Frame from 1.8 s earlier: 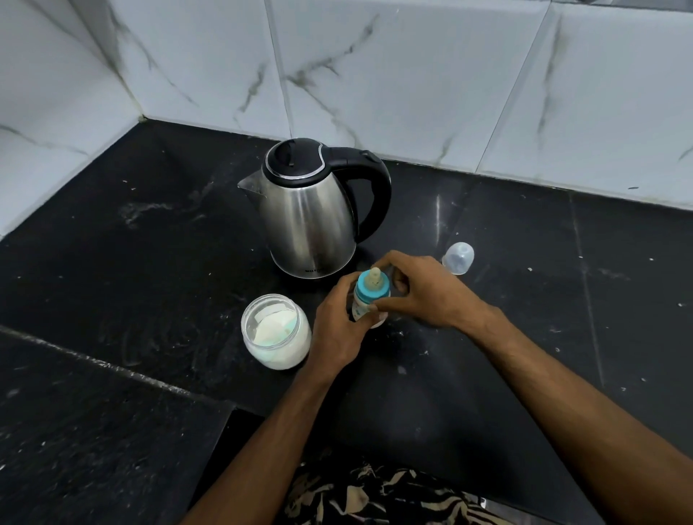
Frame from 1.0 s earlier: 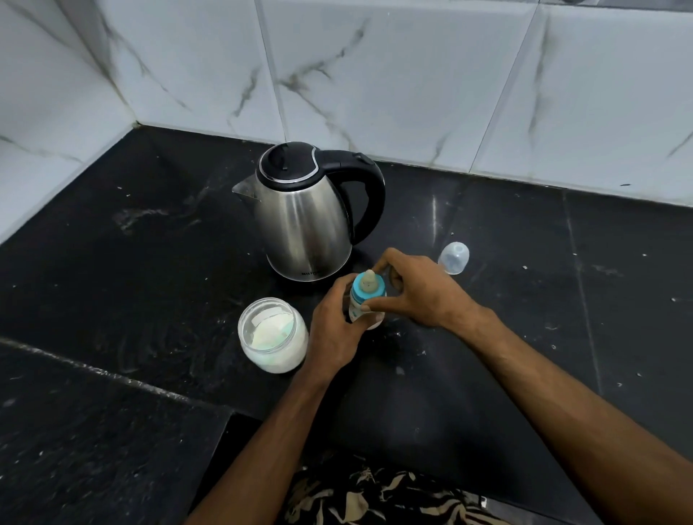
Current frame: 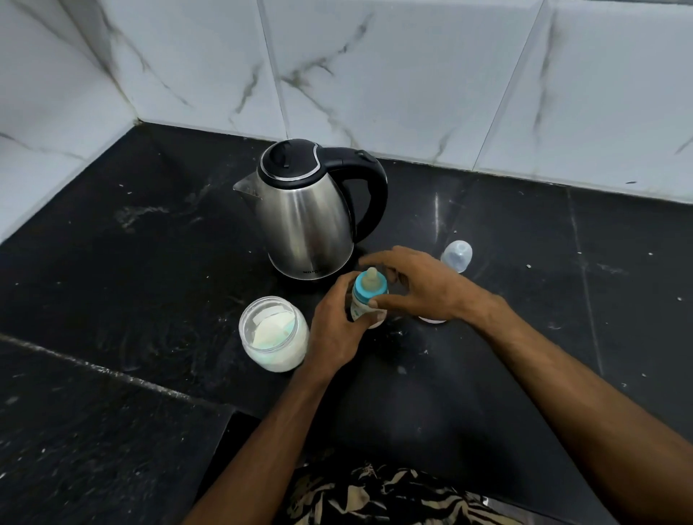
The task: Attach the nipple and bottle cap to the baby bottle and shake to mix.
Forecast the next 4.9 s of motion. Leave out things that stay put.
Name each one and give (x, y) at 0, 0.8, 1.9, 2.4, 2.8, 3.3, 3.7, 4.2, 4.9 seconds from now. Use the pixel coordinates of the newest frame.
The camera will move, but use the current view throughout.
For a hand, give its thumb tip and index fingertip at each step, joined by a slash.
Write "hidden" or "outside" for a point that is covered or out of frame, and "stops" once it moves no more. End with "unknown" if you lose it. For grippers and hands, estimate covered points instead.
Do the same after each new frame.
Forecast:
clear dome bottle cap: (457, 255) (457, 255) (457, 255) (457, 255) (457, 254) (456, 246) (398, 250) (373, 280) (371, 279)
left hand: (385, 310)/(367, 273) (385, 311)/(368, 274) (377, 310)/(364, 275) (384, 312)/(366, 274) (384, 315)/(365, 277) (383, 315)/(367, 277) (384, 313)/(366, 276) (386, 307)/(370, 276) (369, 308)/(364, 276)
right hand: (368, 301)/(359, 260) (365, 302)/(364, 270) (354, 297)/(374, 271) (398, 267)/(408, 252) (448, 257)/(454, 240) (442, 251)/(460, 226) (388, 261)/(401, 230) (364, 293)/(367, 257) (359, 303)/(363, 262)

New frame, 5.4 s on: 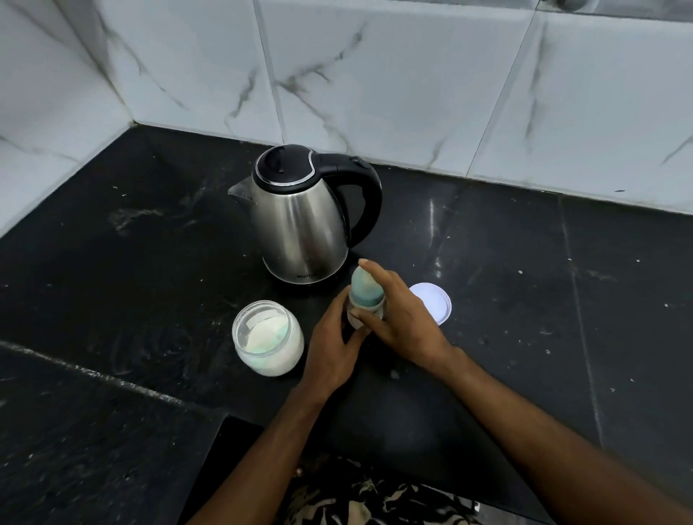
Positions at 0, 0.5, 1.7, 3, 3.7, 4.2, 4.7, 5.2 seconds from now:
printed baby bottle: (365, 314) (403, 315) (414, 346) (395, 372) (390, 374) (426, 294) (397, 370) (417, 327)
nipple with teal screw ring: (366, 291) (425, 273) (432, 297) (410, 320) (406, 322) (468, 259) (412, 319) (444, 284)
clear dome bottle cap: (366, 283) (435, 257) (444, 284) (423, 305) (417, 307) (487, 253) (425, 304) (460, 273)
left hand: (368, 324)/(354, 287) (350, 325)/(350, 306) (363, 339)/(356, 317) (364, 344)/(355, 314) (362, 343)/(354, 314) (361, 335)/(351, 311) stops
right hand: (354, 310)/(364, 256) (415, 280)/(440, 238) (421, 311)/(441, 261) (397, 338)/(417, 278) (392, 342)/(410, 282) (447, 269)/(470, 239) (401, 335)/(420, 277) (430, 295)/(455, 254)

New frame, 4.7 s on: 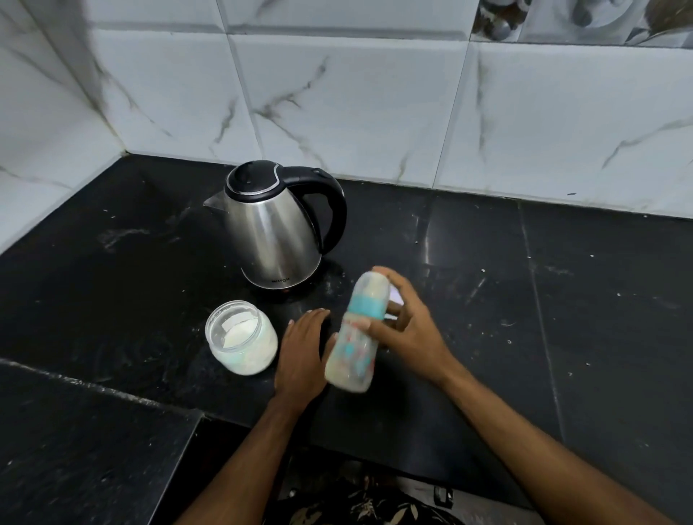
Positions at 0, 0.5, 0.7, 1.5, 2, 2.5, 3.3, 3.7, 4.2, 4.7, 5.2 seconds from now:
printed baby bottle: (354, 354) (374, 316) (358, 344) (358, 342) (385, 289) (356, 360) (367, 318) (382, 293) (356, 339) (372, 318) (369, 316)
nipple with teal screw ring: (367, 306) (396, 275) (376, 298) (373, 296) (419, 258) (365, 312) (385, 275) (412, 257) (371, 291) (391, 274) (396, 271)
clear dome bottle cap: (371, 288) (404, 261) (383, 282) (379, 279) (430, 249) (367, 294) (393, 258) (421, 246) (376, 273) (398, 258) (406, 257)
right hand: (355, 320)/(374, 270) (382, 284)/(406, 248) (366, 311)/(386, 265) (365, 311)/(382, 263) (401, 265)/(423, 245) (356, 328)/(368, 276) (371, 287)/(393, 245) (397, 263)/(420, 236) (360, 307)/(378, 257) (378, 287)/(398, 247) (380, 287)/(404, 248)

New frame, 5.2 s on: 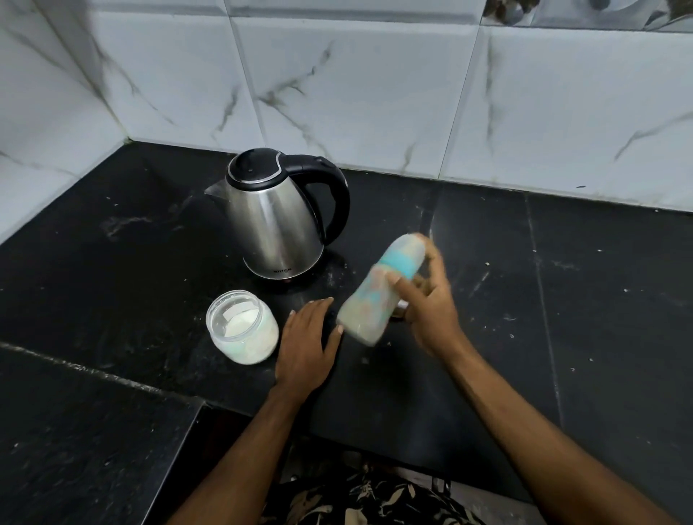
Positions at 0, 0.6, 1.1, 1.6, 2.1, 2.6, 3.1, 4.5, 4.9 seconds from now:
printed baby bottle: (370, 307) (374, 295) (362, 313) (358, 341) (382, 283) (357, 347) (379, 296) (362, 319) (365, 312)
nipple with teal screw ring: (398, 263) (401, 254) (389, 273) (372, 294) (417, 251) (372, 299) (408, 257) (384, 276) (390, 271)
clear dome bottle cap: (408, 249) (410, 240) (399, 257) (378, 275) (428, 241) (377, 281) (417, 245) (393, 261) (400, 256)
right hand: (381, 279)/(407, 240) (385, 266)/(410, 230) (376, 283)/(398, 244) (359, 314)/(377, 259) (395, 258)/(420, 234) (361, 312)/(380, 263) (392, 265)/(417, 237) (368, 287)/(393, 249) (373, 283)/(398, 245)

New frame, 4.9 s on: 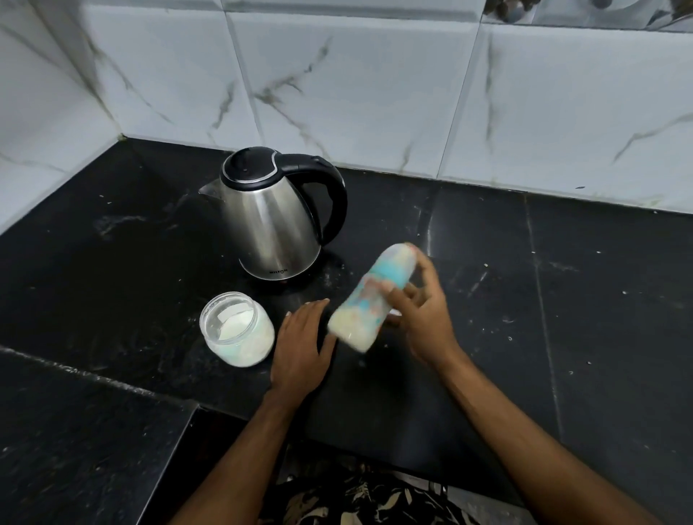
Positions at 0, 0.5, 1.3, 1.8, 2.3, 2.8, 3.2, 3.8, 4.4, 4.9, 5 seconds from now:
printed baby bottle: (362, 315) (365, 302) (348, 355) (368, 306) (379, 288) (346, 359) (348, 353) (362, 315) (379, 294) (354, 328) (348, 352)
nipple with teal screw ring: (388, 274) (401, 266) (364, 305) (400, 267) (420, 262) (362, 309) (365, 305) (394, 277) (413, 259) (381, 284) (365, 303)
clear dome bottle cap: (397, 259) (413, 255) (369, 287) (411, 255) (431, 255) (368, 291) (372, 287) (405, 265) (424, 249) (390, 270) (371, 285)
right hand: (370, 286)/(396, 247) (385, 275)/(410, 247) (353, 322)/(372, 269) (383, 274)/(411, 245) (399, 267)/(423, 249) (350, 324)/(370, 274) (351, 320)/(373, 272) (381, 284)/(402, 256) (397, 263)/(420, 241) (369, 295)/(393, 258) (356, 321)/(372, 269)

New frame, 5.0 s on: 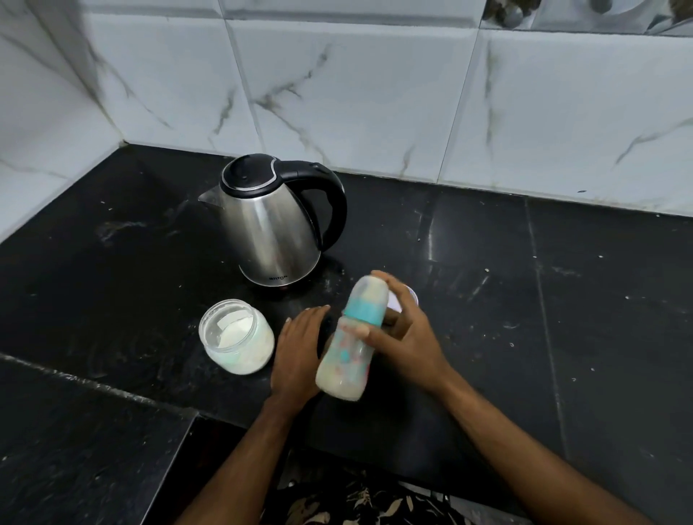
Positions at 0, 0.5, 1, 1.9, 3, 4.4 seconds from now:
printed baby bottle: (348, 360) (390, 292) (351, 348) (379, 295) (353, 351) (340, 362)
nipple with teal screw ring: (365, 311) (427, 264) (372, 298) (411, 257) (370, 304) (354, 307)
clear dome bottle cap: (370, 292) (438, 256) (379, 282) (422, 240) (376, 284) (358, 289)
right hand: (355, 329)/(371, 276) (413, 267)/(427, 248) (361, 310)/(382, 267) (393, 267)/(426, 227) (356, 320)/(379, 267) (346, 326)/(357, 272)

